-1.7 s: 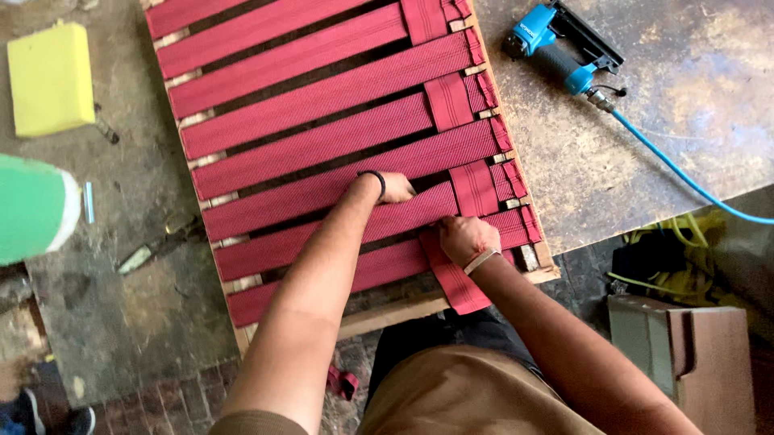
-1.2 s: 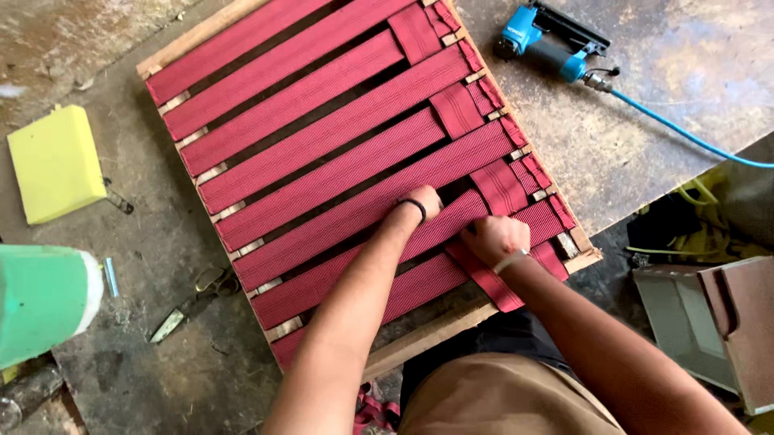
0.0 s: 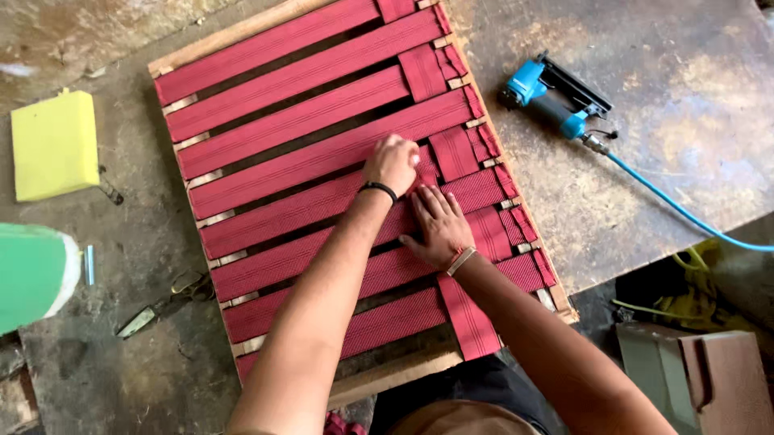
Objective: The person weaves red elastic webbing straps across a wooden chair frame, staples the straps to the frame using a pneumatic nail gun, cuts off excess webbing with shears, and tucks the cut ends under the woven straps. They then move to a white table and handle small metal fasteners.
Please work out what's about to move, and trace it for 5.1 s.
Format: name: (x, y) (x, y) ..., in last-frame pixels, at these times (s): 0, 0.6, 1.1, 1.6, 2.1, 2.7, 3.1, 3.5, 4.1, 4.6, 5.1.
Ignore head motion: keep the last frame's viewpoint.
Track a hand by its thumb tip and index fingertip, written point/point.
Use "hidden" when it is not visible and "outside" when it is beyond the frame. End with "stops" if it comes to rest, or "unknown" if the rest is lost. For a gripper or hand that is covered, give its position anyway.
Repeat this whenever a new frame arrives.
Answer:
red webbing strap: (457, 296) (454, 285) (431, 225) (437, 240) (425, 229) (409, 174) (410, 177) (405, 171) (404, 167) (403, 165) (409, 173)
left hand: (413, 154)/(415, 150) (407, 168)/(411, 163) (377, 89)/(379, 86) (375, 111)/(385, 111) (356, 64)/(358, 63) (356, 38)/(350, 39) (356, 43)/(359, 45) (338, 10)/(340, 10) (346, 12)/(345, 9) (360, 26)/(356, 21) outside
right hand: (403, 239)/(418, 194) (392, 228)/(417, 203) (379, 167)/(391, 121) (373, 168)/(392, 124) (396, 137)/(398, 119) (348, 93)/(368, 48) (349, 97)/(369, 59) (376, 56)/(374, 37) (376, 50)/(380, 22) (381, 59)/(385, 41) (546, 153)/(574, 111)

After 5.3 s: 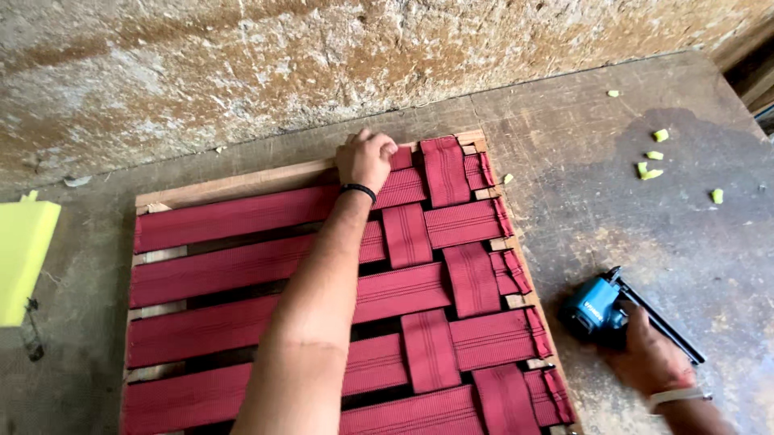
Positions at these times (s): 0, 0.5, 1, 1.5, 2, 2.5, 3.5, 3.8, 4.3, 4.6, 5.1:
red webbing strap: (431, 350) (433, 351) (438, 352) (438, 352) (434, 349) (442, 348) outside stops
wooden chair frame with red webbing: (336, 308) (336, 308) (336, 308) (336, 308) (336, 308) (336, 308) (336, 308) (336, 308) (367, 388) (384, 415) (283, 418)
blue pneumatic nail gun: (623, 319) (466, 163) (440, 150) (425, 151) (400, 149) (439, 218) (519, 377) outside outside stops
left hand: (391, 145)/(390, 148) (401, 146)/(394, 149) (402, 146)/(397, 148) (380, 149)/(381, 132) (371, 156)/(357, 134) (394, 152)/(378, 126) outside outside outside outside outside
right hand: (592, 341)/(628, 302) (461, 184)/(473, 189) (442, 159)/(450, 165) (430, 160)/(439, 169) (407, 162)/(416, 170) (458, 235)/(473, 244) (497, 345)/(496, 315) (504, 434)/(487, 381) outside outside outside

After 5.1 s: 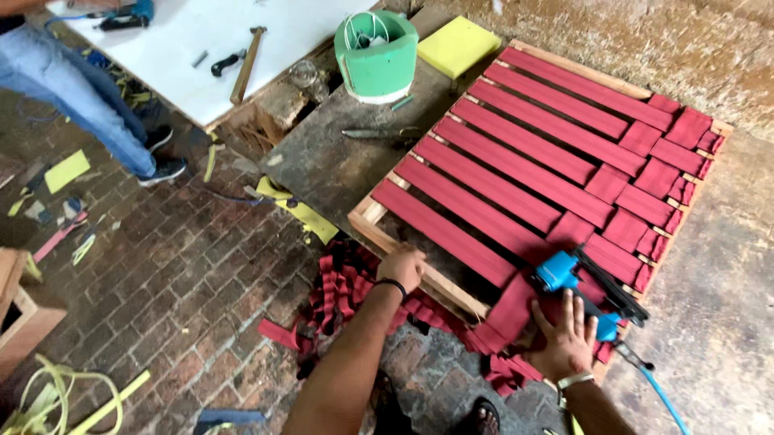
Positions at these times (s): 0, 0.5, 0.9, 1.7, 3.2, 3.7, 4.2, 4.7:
left hand: (419, 269)/(418, 265) (424, 338)/(419, 326) (412, 316)/(417, 308) (348, 294)/(357, 290) (160, 175)/(170, 176) (136, 162)/(147, 167) (139, 112)/(150, 119) (167, 58)/(176, 65)
right hand: (522, 352)/(534, 300) (552, 312)/(578, 278) (557, 305)/(589, 276) (513, 315)/(530, 292) (247, 170)/(260, 167) (221, 138)/(238, 139) (244, 99)/(265, 95) (254, 93)/(266, 97)

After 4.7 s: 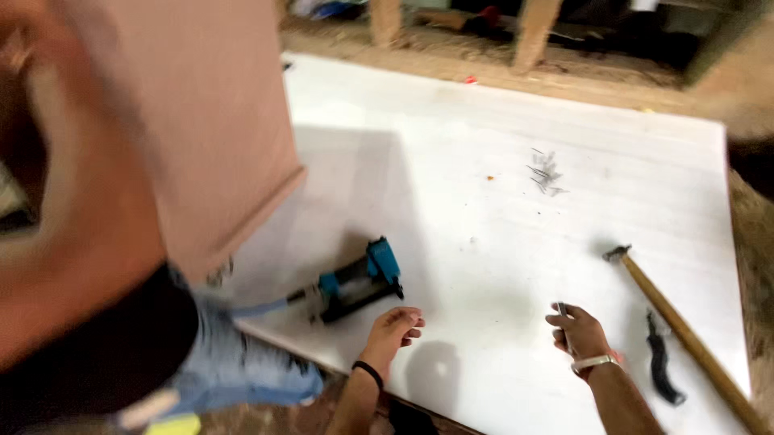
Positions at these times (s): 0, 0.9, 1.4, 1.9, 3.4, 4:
strip of metal staples: (562, 317) (559, 250) (563, 196) (560, 192) (555, 198) (535, 335)
left hand: (414, 315)/(420, 315) (479, 306)/(462, 247) (475, 308)/(458, 248) (473, 308)/(459, 249) (471, 303)/(459, 248) (473, 286)/(466, 264)
right hand: (550, 315)/(551, 308) (539, 261)/(540, 266) (544, 211)/(554, 220) (545, 207)/(552, 215) (539, 213)/(536, 215) (504, 342)/(502, 328)

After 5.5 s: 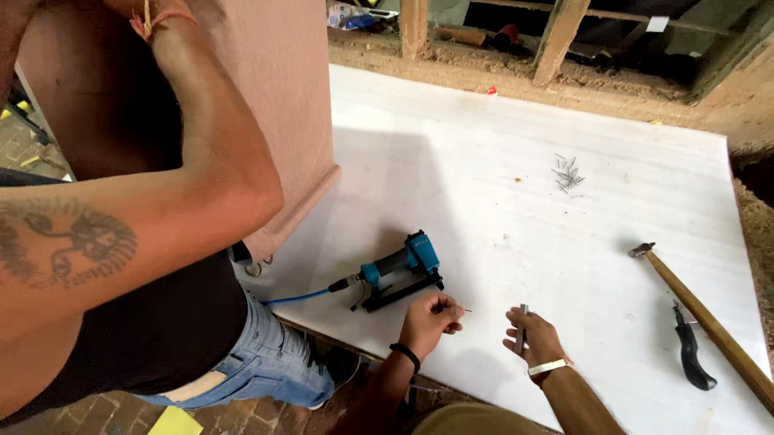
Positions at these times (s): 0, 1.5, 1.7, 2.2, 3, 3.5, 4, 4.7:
strip of metal staples: (521, 329) (533, 342) (534, 340) (536, 345) (559, 346) (595, 360) (582, 340) (542, 338)
small metal nail: (466, 311) (457, 318) (457, 322) (463, 328) (494, 332) (530, 337) (508, 339) (489, 338)
left hand: (458, 307)/(456, 311) (463, 305)/(457, 299) (464, 308)/(454, 305) (461, 315)/(467, 306) (493, 322)/(496, 320) (531, 330)/(525, 333) (510, 334)/(506, 338) (488, 335)/(491, 336)
right hand: (511, 313)/(509, 312) (540, 327)/(527, 329) (542, 330)/(528, 327) (540, 332)/(529, 334) (560, 348)/(556, 338) (593, 354)/(584, 346) (581, 338)/(569, 330) (546, 341)/(539, 331)

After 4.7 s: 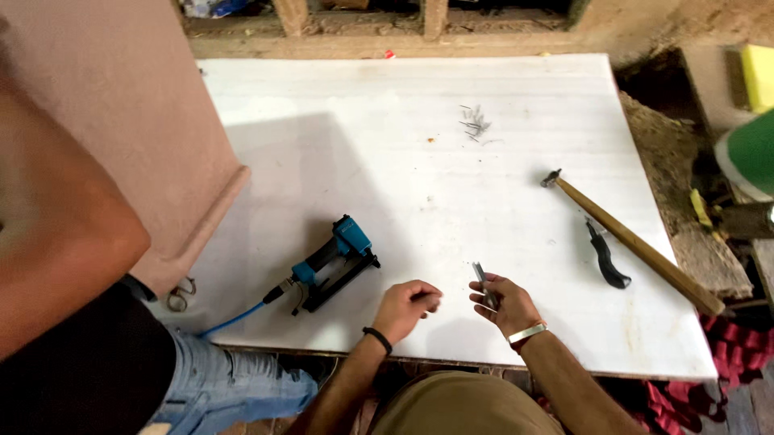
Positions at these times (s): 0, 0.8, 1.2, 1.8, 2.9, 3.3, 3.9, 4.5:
strip of metal staples: (484, 284) (488, 317) (500, 289) (494, 276) (488, 267) stops
small metal nail: (437, 298) (434, 299) (444, 286) (428, 279) (445, 283) (434, 279) (458, 297) (452, 297)
left hand: (435, 296)/(438, 296) (431, 294)/(435, 293) (444, 281)/(439, 279) (426, 272)/(433, 288) (446, 279)/(440, 283) (432, 272)/(434, 295) (456, 295)/(452, 293) (450, 298)/(444, 298)
right hand: (489, 284)/(483, 277) (488, 328)/(485, 317) (503, 298)/(499, 290) (501, 275)/(495, 276) (491, 277)/(482, 281) (480, 273)/(470, 279) (465, 282)/(463, 292) (455, 285)/(454, 296)

